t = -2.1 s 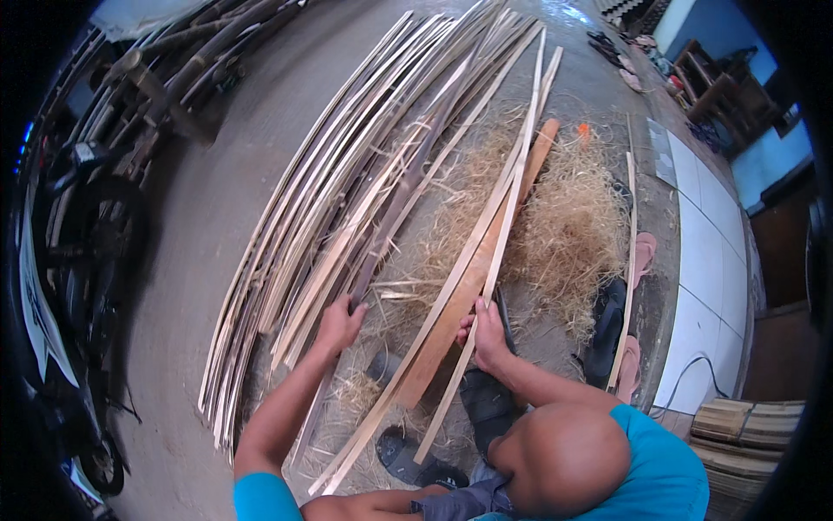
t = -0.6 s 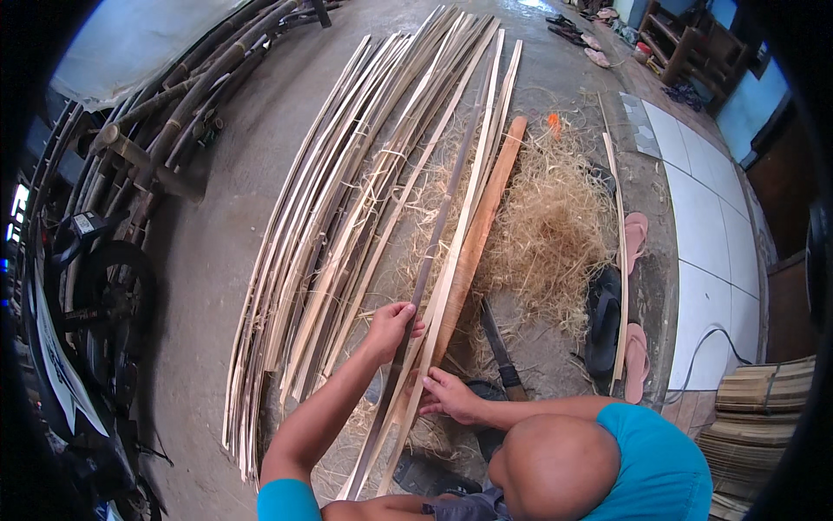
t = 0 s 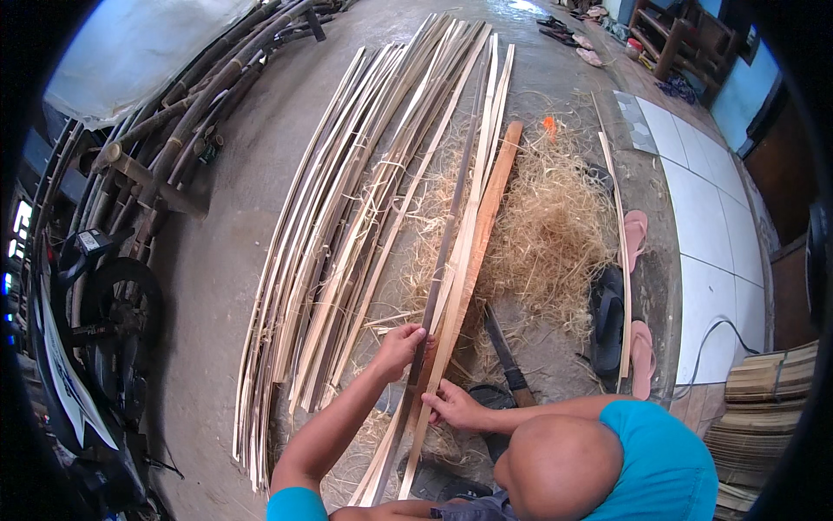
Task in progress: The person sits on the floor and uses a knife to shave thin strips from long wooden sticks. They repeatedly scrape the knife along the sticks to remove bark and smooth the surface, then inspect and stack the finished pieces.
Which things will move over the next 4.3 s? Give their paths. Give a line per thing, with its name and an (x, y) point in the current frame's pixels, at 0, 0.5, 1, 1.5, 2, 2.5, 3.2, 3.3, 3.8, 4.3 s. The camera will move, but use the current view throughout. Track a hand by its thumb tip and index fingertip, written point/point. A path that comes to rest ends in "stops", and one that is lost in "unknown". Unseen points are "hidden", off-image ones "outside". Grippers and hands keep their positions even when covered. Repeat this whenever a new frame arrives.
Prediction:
dark bamboo strip: (446, 241) (450, 242) (449, 241) (451, 239) (445, 237) (335, 198) hidden hidden hidden hidden
shorter pale bamboo strip: (466, 254) (463, 253) (464, 254) (467, 253) (464, 251) (481, 248) (469, 275) (467, 274) (467, 270) (427, 283)
pale bamboo strip: (456, 260) (456, 260) (456, 260) (456, 260) (456, 260) (456, 260) (444, 286) (443, 282) (421, 246) (414, 269)
long pale bamboo strip: (458, 264) (458, 264) (458, 264) (458, 264) (458, 264) (458, 264) (449, 291) (447, 288) (431, 254) (430, 302)
left hand: (423, 328)/(430, 332) (425, 337)/(432, 338) (424, 337)/(431, 339) (423, 336)/(431, 339) (415, 330)/(422, 335) (288, 301)/(294, 315) (409, 379)/(407, 375) (410, 374)/(411, 373) (379, 346)/(379, 350) (378, 335)/(380, 333)
right hand: (424, 396)/(422, 391) (423, 393)/(421, 389) (426, 391)/(425, 385) (426, 398)/(424, 395) (424, 397)/(423, 394) (434, 386)/(434, 386) (447, 378)/(446, 378) (442, 378)/(440, 375) (437, 378)/(436, 376) (413, 375)/(418, 377)

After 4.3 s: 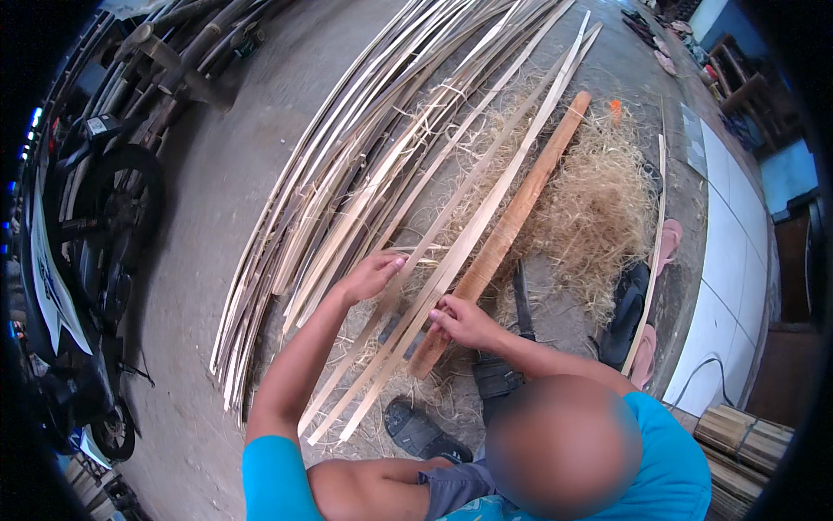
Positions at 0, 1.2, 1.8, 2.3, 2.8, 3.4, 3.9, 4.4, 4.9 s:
shorter pale bamboo strip: (482, 219) (521, 208) stops
pale bamboo strip: (456, 202) (514, 164) (569, 133) (531, 195) (532, 193) (536, 172) (514, 201) (521, 197) (515, 203)
long pale bamboo strip: (462, 241) (484, 220) stops
long knife: (523, 310) (533, 319) (529, 311) (517, 313) (527, 316) (477, 393) (457, 328) (462, 303) (467, 277)
left hand: (401, 262)/(402, 261) (368, 260)/(352, 253) (338, 208)/(317, 209) (446, 274)/(422, 268) (437, 282)/(419, 276) (467, 234)/(455, 242) (512, 217)/(507, 219) (525, 206)/(509, 210) (512, 215)/(508, 219)
right hand: (431, 314)/(434, 318) (537, 327)/(533, 327) (518, 330)/(521, 321) (510, 337)/(514, 325) (514, 337)/(518, 326) (483, 407)/(473, 387) (489, 376)/(483, 356) (489, 414)/(478, 397) (493, 340)/(491, 330)

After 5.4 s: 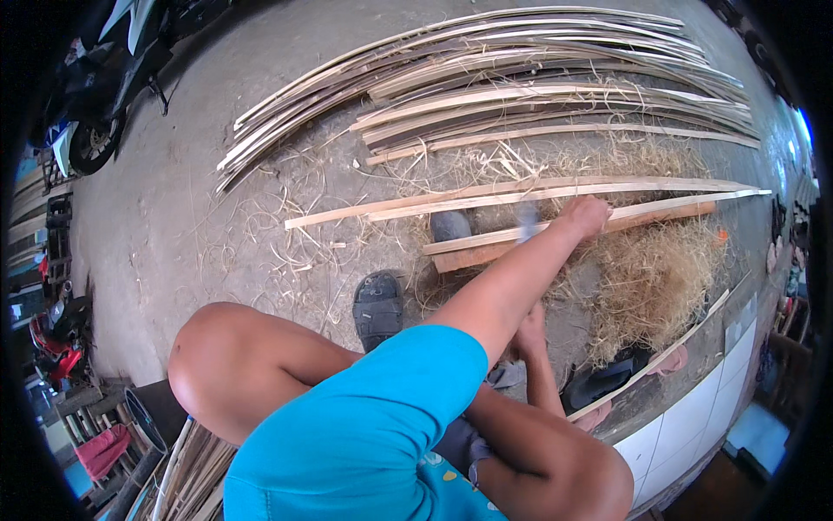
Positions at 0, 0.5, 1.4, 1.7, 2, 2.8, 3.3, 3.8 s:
pale bamboo strip: (614, 214) (607, 211) (602, 222) (583, 224) (587, 229) (597, 219) (582, 208) (579, 209)
long knife: (528, 228) (430, 263) (621, 270) (551, 259) (612, 270) (631, 267) (549, 251) (460, 267)
left hand: (609, 212)/(600, 214) (596, 215)/(589, 214) (408, 252)/(410, 237) (399, 259)/(391, 274) (392, 261)/(383, 272) (413, 258)/(402, 274) (409, 263)/(395, 263) (391, 267)/(376, 281)
right hand: (493, 309)/(494, 295) (464, 332)/(469, 310) (611, 310)/(631, 286) (547, 299)/(559, 282) (602, 297)/(608, 290) (617, 286)/(617, 288) (542, 293)/(548, 283) (521, 296)/(531, 280)

